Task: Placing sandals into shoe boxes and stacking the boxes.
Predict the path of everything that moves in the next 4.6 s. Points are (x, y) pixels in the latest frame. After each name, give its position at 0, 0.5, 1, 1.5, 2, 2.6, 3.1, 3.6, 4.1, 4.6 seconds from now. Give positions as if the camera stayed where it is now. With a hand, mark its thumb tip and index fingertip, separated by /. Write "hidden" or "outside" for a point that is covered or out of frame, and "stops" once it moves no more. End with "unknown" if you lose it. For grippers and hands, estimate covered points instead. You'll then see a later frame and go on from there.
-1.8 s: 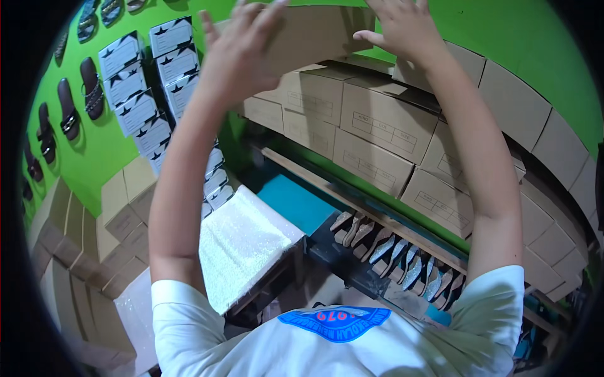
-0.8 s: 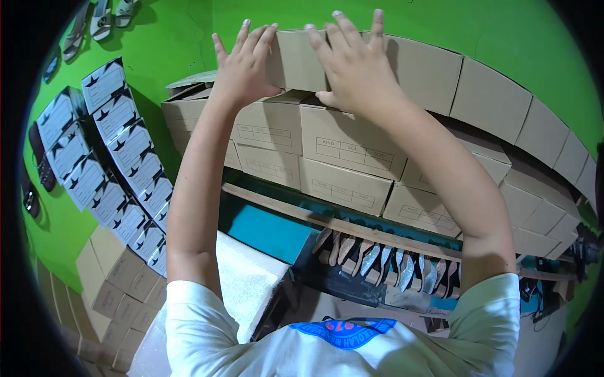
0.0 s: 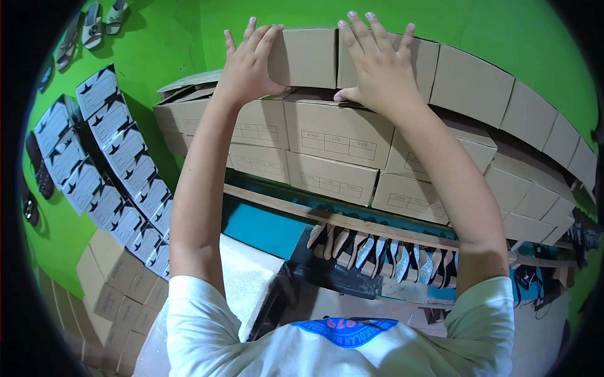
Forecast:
brown cardboard shoe box: (95, 283) (95, 283) (95, 283) (95, 283) (95, 283) (95, 283) (95, 283) (96, 292) (108, 310) (156, 370)
left hand: (283, 80)/(282, 24) (290, 95)/(280, 28) (264, 238)/(235, 184) unknown

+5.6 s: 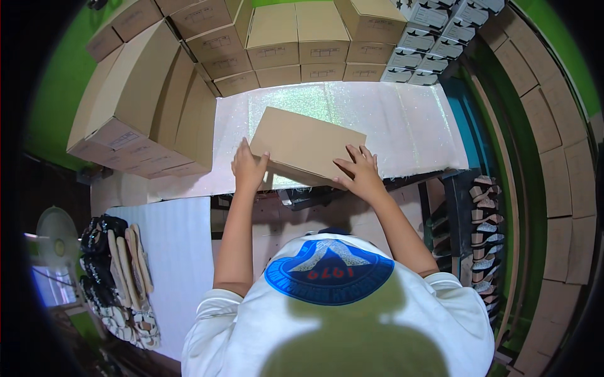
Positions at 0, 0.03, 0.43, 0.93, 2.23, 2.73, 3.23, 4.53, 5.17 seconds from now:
left hand: (267, 152)/(252, 139) (269, 153)/(253, 140) (274, 168)/(257, 159) (281, 126)/(258, 109) (263, 151)/(257, 131) (266, 149)/(255, 127) (279, 179)/(281, 171) (278, 178)/(271, 176) (285, 183)/(264, 137)
right hand: (337, 180)/(340, 158) (340, 178)/(342, 156) (353, 157)/(365, 138) (340, 122)/(354, 101) (362, 140)/(364, 118) (359, 139)/(362, 118) (360, 169)/(362, 166) (363, 164)/(362, 158) (361, 171)/(355, 147)

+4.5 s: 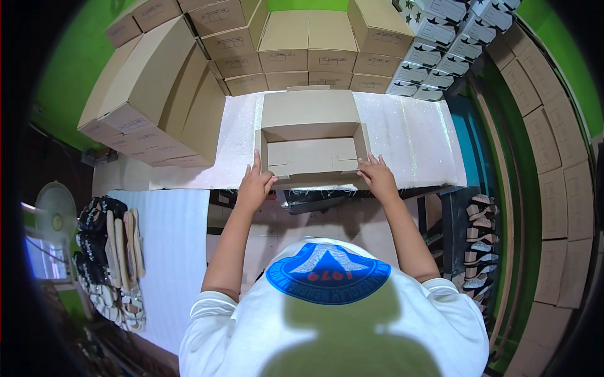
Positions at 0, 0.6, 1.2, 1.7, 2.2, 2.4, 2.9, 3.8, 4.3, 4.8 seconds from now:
brown cardboard shoe box: (311, 153) (312, 153) (312, 150) (313, 152) (315, 136) (316, 132) (315, 150) stops
left hand: (276, 180)/(269, 178) (281, 185)/(266, 140) (287, 181)/(268, 139) (273, 180)/(270, 173) (261, 124)/(257, 122) (261, 119)/(257, 117) (272, 173)/(268, 169) (274, 180)/(267, 164) (268, 238)/(261, 222) (290, 305)/(288, 293)
right hand: (359, 174)/(359, 168) (356, 180)/(353, 157) (351, 172)/(355, 166) (363, 176)/(362, 170) (372, 128)/(375, 128) (374, 125)/(377, 123) (365, 170)/(367, 166) (361, 182)/(366, 165) (333, 253)/(329, 231) (337, 306)/(336, 289)

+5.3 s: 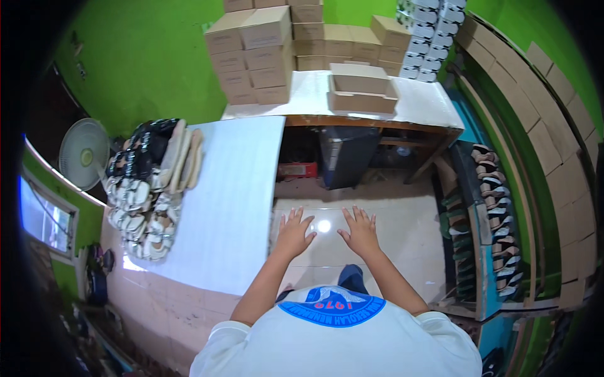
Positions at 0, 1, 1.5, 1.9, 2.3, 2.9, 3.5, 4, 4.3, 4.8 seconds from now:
pair of white jeweled sandals: (128, 192) (128, 192) (128, 192) (135, 187) (134, 186) (133, 194) (133, 196) (238, 207) (321, 209) (356, 156)
left hand: (314, 236)/(310, 219) (203, 269)/(203, 259) (118, 196)/(112, 182) (121, 196)/(117, 168) (119, 192)/(115, 170) (116, 200)/(115, 183) (118, 209)/(112, 182) (200, 211)/(194, 177) (269, 209)/(269, 172) (313, 167)/(313, 133)
right hand: (341, 232)/(345, 209) (254, 268)/(253, 248) (165, 218)/(166, 199) (157, 203)/(156, 178) (152, 203)/(156, 178) (150, 211)/(157, 185) (162, 217)/(162, 190) (285, 245)/(291, 216) (355, 254)/(372, 226) (391, 187)/(399, 159)

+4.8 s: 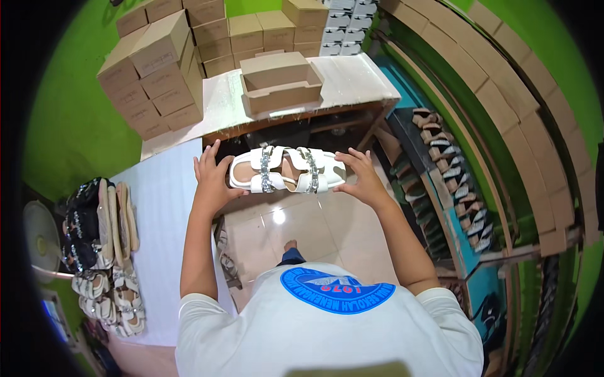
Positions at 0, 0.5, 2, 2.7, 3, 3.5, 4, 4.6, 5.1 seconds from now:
pair of white jeweled sandals: (287, 171) (296, 102) (281, 93) (282, 88) (282, 85) (279, 83) (279, 83) hidden hidden
left hand: (244, 196)/(232, 159) (258, 123)/(250, 94) (261, 107)/(242, 93) (259, 106)/(244, 95) (254, 97)/(238, 89) (238, 76)/(238, 82) (255, 64)/(246, 59) (281, 110)/(275, 93) (258, 114)/(246, 98)
right hand: (335, 193)/(337, 160) (338, 120)/(338, 94) (308, 96)/(312, 76) (312, 95)/(310, 80) (311, 88)/(312, 74) (292, 65)/(292, 54) (293, 63)/(286, 58) (286, 104)/(280, 94) (307, 102)/(309, 84)

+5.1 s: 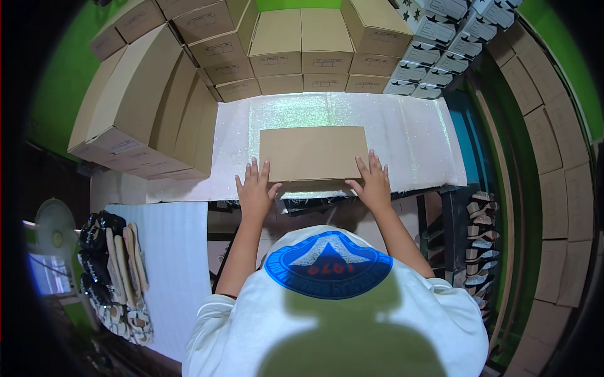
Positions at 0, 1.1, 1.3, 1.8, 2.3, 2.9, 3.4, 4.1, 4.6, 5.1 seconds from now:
brown cardboard shoe box: (313, 157) (312, 160) (311, 159) (313, 162) (331, 163) (438, 138) (560, 102) hidden hidden (588, 102)
left hand: (279, 186)/(266, 161) (292, 163)/(277, 130) (285, 182)/(278, 131) (270, 185)/(276, 138) (281, 199)/(288, 160) (342, 181)/(375, 157) (511, 106)/(567, 106) unknown
right hand: (347, 182)/(358, 156) (334, 166)/(344, 129) (342, 180)/(340, 135) (359, 177)/(341, 142) (379, 181)/(365, 153) (478, 174)/(485, 153) (564, 126)/(585, 109) unknown

